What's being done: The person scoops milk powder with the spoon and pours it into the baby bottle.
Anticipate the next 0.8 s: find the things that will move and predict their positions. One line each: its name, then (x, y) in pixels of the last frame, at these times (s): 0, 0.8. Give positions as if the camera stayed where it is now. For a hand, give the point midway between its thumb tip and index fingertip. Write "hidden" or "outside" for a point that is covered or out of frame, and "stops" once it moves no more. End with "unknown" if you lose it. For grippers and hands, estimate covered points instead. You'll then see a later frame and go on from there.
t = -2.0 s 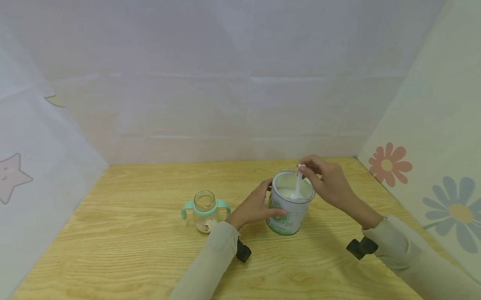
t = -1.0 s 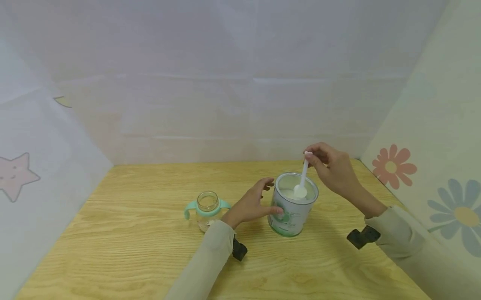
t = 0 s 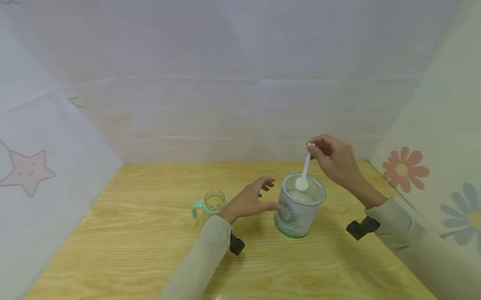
white plastic measuring spoon: (305, 170) (293, 168)
left hand: (283, 193) (272, 185)
right hand: (313, 147) (302, 144)

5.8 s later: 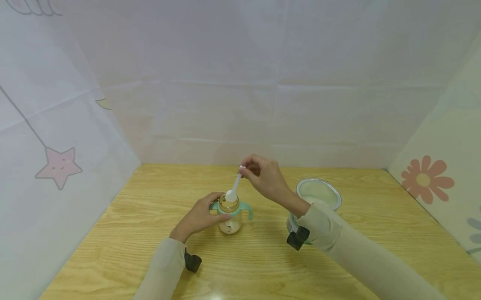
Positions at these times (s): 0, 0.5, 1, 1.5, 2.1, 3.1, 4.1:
white plastic measuring spoon: (235, 185) (235, 189) (234, 193) (234, 197) (234, 198) (235, 201) (238, 195)
right hand: (244, 170) (246, 179) (245, 189) (247, 195) (250, 201) (251, 207) (255, 199)

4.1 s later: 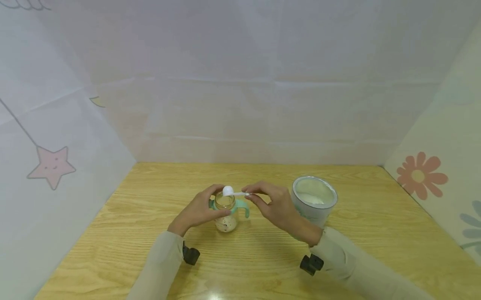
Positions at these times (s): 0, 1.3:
white plastic measuring spoon: (234, 193) (267, 181)
left hand: (233, 200) (250, 192)
right hand: (251, 197) (284, 183)

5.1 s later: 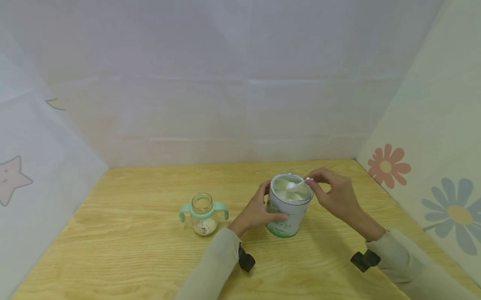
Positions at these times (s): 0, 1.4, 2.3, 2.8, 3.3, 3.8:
white plastic measuring spoon: (298, 184) (293, 191) (294, 193) (295, 192) stops
right hand: (314, 182) (304, 187) (301, 188) (302, 185) (303, 180) (304, 175)

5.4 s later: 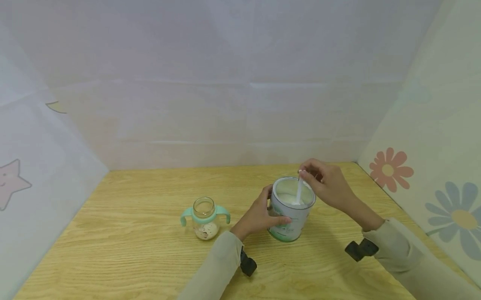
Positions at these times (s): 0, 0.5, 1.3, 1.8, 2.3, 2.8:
white plastic measuring spoon: (298, 191) (299, 187) (302, 182) (301, 180) (298, 177) (294, 174)
left hand: (289, 201) (289, 201) (287, 200) (281, 202) (271, 204) (262, 199)
right hand: (306, 175) (307, 168) (310, 161) (309, 159) (306, 156) (301, 153)

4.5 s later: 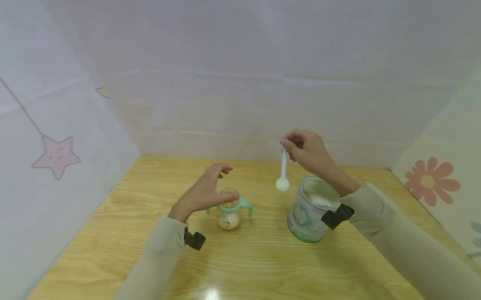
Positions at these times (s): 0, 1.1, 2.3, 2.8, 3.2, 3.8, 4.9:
white plastic measuring spoon: (283, 169) (255, 174) (237, 176) (233, 177) (233, 182) (234, 187) (232, 192)
left hand: (240, 183) (228, 198) (233, 204) stops
right hand: (287, 144) (257, 149) (243, 155) (241, 159) (240, 166) (242, 178) (242, 190)

